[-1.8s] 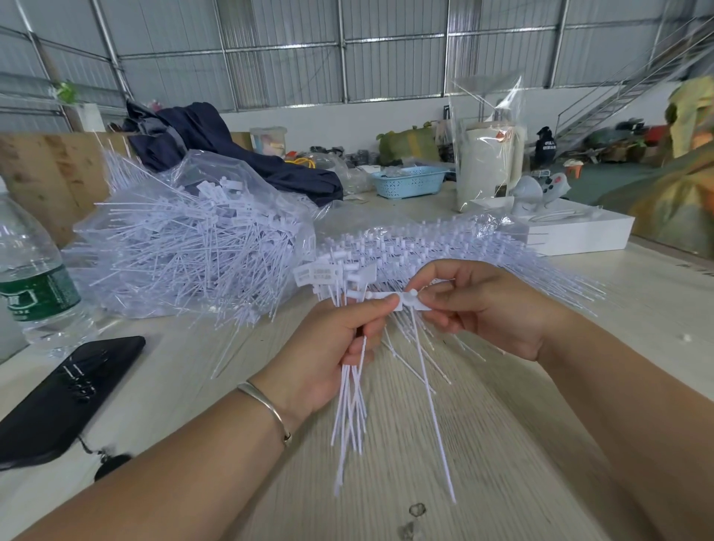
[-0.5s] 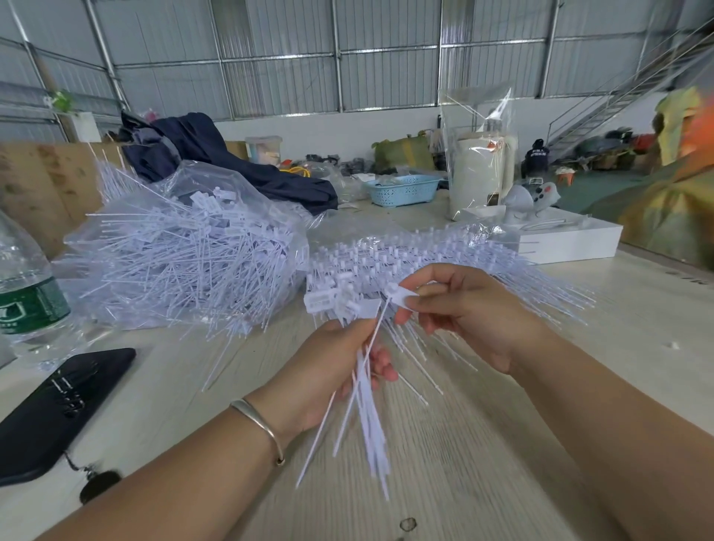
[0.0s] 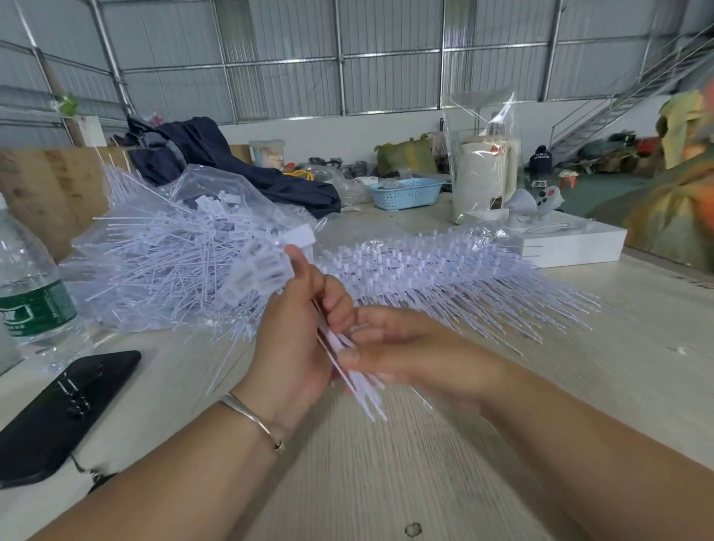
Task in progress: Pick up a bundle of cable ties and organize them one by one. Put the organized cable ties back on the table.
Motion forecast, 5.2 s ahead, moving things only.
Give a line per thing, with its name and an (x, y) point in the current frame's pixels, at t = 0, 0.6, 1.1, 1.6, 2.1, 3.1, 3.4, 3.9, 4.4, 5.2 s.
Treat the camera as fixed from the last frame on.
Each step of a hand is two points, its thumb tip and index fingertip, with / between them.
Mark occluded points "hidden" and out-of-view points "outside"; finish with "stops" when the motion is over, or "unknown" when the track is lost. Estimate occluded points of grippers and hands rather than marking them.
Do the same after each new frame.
bundle of white cable ties: (307, 307) (340, 259) (183, 171) (217, 220) (217, 202) hidden hidden hidden hidden hidden
strip of white cable ties: hidden hidden hidden hidden hidden hidden (385, 311) (395, 303) (399, 304) (420, 347)
left hand: (296, 238)/(313, 298) (363, 289)/(382, 312) (191, 225)/(161, 198) (212, 263)/(213, 250) (249, 236)/(263, 205) (350, 317)/(326, 325) (324, 283)/(316, 286) (413, 362)/(410, 363) (399, 299)/(399, 341) (362, 367)/(386, 365)
right hand: (336, 361)/(325, 333) (364, 349)/(339, 344) (369, 337)/(362, 324) (372, 336)/(369, 337) (390, 332)/(396, 301) (402, 352)/(397, 343) (405, 327)/(407, 327) (402, 282)/(387, 318) (411, 307)/(404, 320) (476, 267)/(468, 266)

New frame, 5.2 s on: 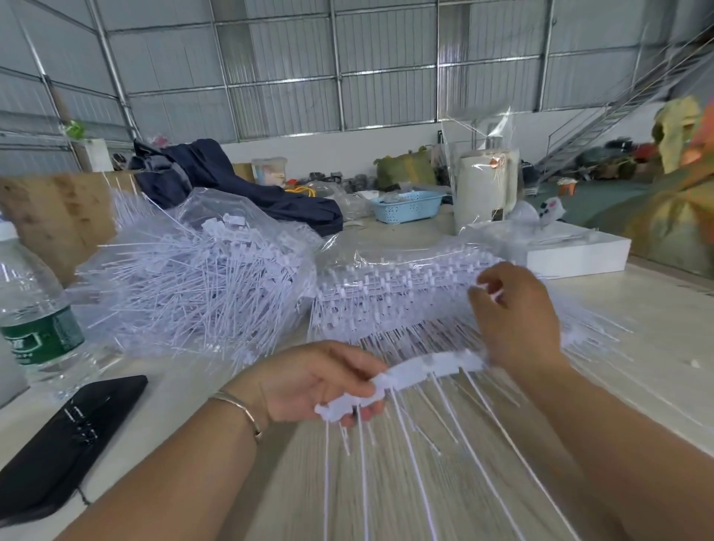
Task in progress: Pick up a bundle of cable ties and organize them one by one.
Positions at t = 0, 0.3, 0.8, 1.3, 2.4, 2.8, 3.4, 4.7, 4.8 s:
strip of white cable ties: (430, 368) (427, 356) (395, 341) (391, 337) (385, 336) (388, 340) (396, 334) stops
left hand: (371, 390)/(395, 387) (391, 366)/(398, 366) (365, 338)/(363, 348) (372, 346)/(373, 347) (373, 340)/(363, 348) (376, 342)/(373, 349) (376, 346)/(351, 342) (393, 339)/(381, 341) (392, 341)/(385, 339)
right hand: (482, 283)/(473, 283) (446, 292)/(432, 299) (396, 329)/(415, 343) (397, 327)/(409, 345) (393, 328)/(410, 337) (398, 331)/(398, 322) (426, 333)/(410, 334) (397, 338)/(403, 345) (393, 341)/(403, 348)

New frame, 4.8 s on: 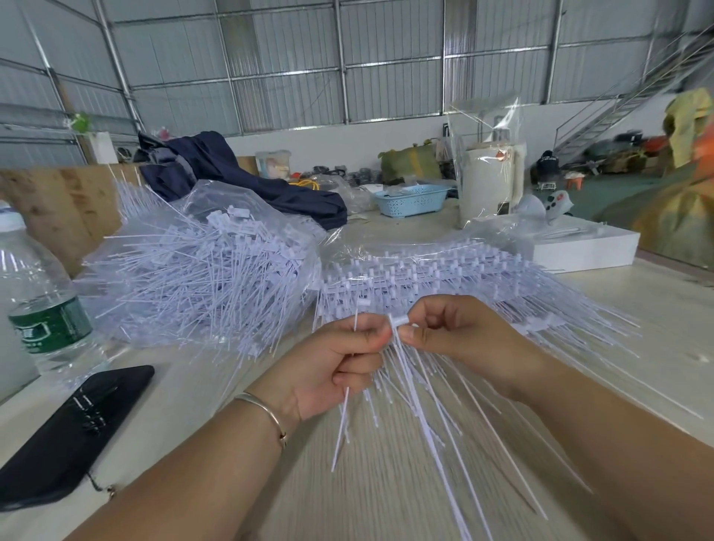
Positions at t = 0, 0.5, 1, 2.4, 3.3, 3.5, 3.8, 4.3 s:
strip of white cable ties: (397, 327) (399, 326) (399, 328) (401, 324) (401, 308) (397, 305) (402, 316) (412, 351)
left hand: (398, 333)/(391, 331) (398, 336)/(386, 333) (389, 333)/(388, 337) (386, 320)/(372, 333) (397, 284)/(404, 324) (385, 291)/(366, 310) (395, 321)/(393, 333) (404, 367)/(385, 365)
right hand: (398, 333)/(408, 340) (406, 313)/(426, 314) (408, 313)/(408, 312) (415, 316)/(422, 318) (411, 296)/(440, 324) (416, 296)/(443, 302) (415, 305)/(425, 307) (432, 334)/(428, 333)

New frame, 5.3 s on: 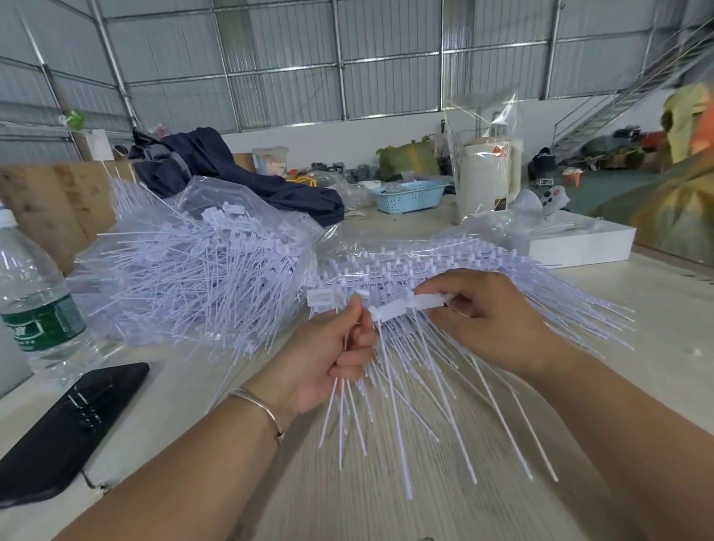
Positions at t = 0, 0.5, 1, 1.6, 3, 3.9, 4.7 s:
strip of white cable ties: (388, 312) (389, 305) (394, 323) (392, 303) (402, 331) (392, 309) (403, 308)
left hand: (365, 295)/(368, 324) (381, 310)/(356, 317) (404, 333)/(398, 330) (378, 305)/(365, 313) (404, 335)/(404, 333) (392, 304)/(372, 322) (415, 301)/(392, 334)
right hand: (430, 305)/(409, 298) (413, 301)/(406, 301) (404, 327)/(423, 337) (417, 297)/(427, 296) (420, 313)/(417, 306) (420, 306)/(426, 321) (405, 323)/(436, 334)

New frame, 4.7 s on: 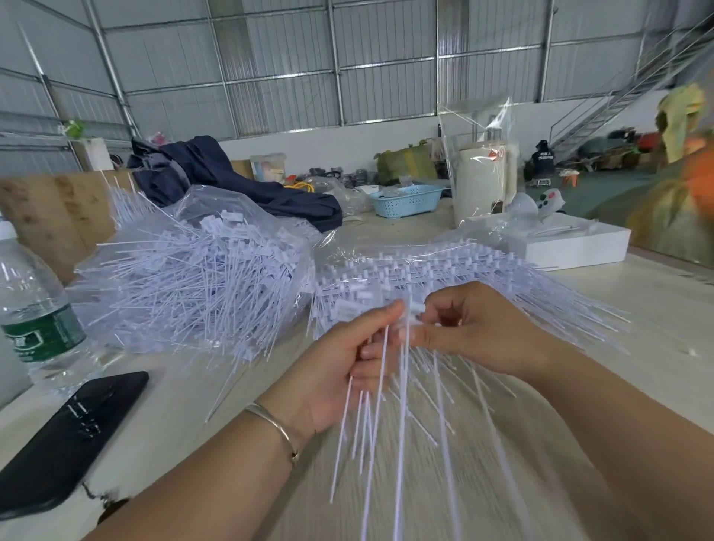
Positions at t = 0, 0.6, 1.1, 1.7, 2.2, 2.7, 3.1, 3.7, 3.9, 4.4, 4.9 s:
strip of white cable ties: (399, 315) (385, 315) (398, 327) (385, 311) (390, 316) (391, 315) (394, 314) (397, 335) (389, 327) (371, 317) (379, 315)
left hand: (411, 307)/(389, 341) (379, 311)/(358, 330) (393, 331)/(375, 342) (370, 297)/(370, 326) (391, 319)/(376, 322) (407, 305)/(416, 332) (395, 317)/(386, 322) (411, 382)/(392, 367) (400, 386)/(371, 382) (388, 311)/(377, 324) (384, 304)/(381, 326)
right hand: (401, 329)/(433, 339) (429, 302)/(417, 308) (414, 315)/(418, 318) (440, 299)/(429, 299) (410, 311)/(424, 321) (402, 318)/(394, 325) (410, 304)/(431, 310) (431, 344)/(425, 342) (453, 353)/(446, 354) (431, 311)/(422, 304) (410, 321)/(413, 318)

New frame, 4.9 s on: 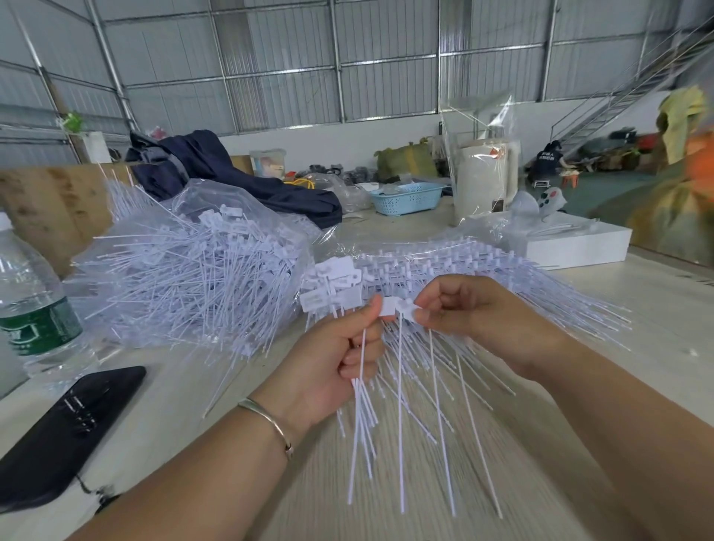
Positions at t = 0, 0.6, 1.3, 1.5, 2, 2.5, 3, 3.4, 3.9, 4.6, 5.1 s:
strip of white cable ties: (379, 311) (382, 311) (358, 314) (366, 317) (373, 317) (375, 315) (376, 320) (383, 323) (376, 323) stops
left hand: (384, 300)/(381, 322) (400, 297)/(404, 337) (359, 287)/(366, 320) (381, 285)/(367, 328) (399, 315)/(382, 328) (398, 316)/(385, 331) (411, 331)/(391, 349) (411, 354)/(388, 361) (412, 370)/(374, 356) (405, 326)/(385, 349) (415, 337)/(400, 352)
right hand: (410, 317)/(413, 314) (396, 312)/(409, 314) (428, 313)/(424, 302) (425, 316)/(419, 308) (412, 324)/(410, 323) (409, 308)/(430, 315) (417, 319)/(410, 320) (420, 331)/(411, 334) (437, 330)/(433, 324) (428, 316)/(428, 306) (413, 333)/(416, 331)

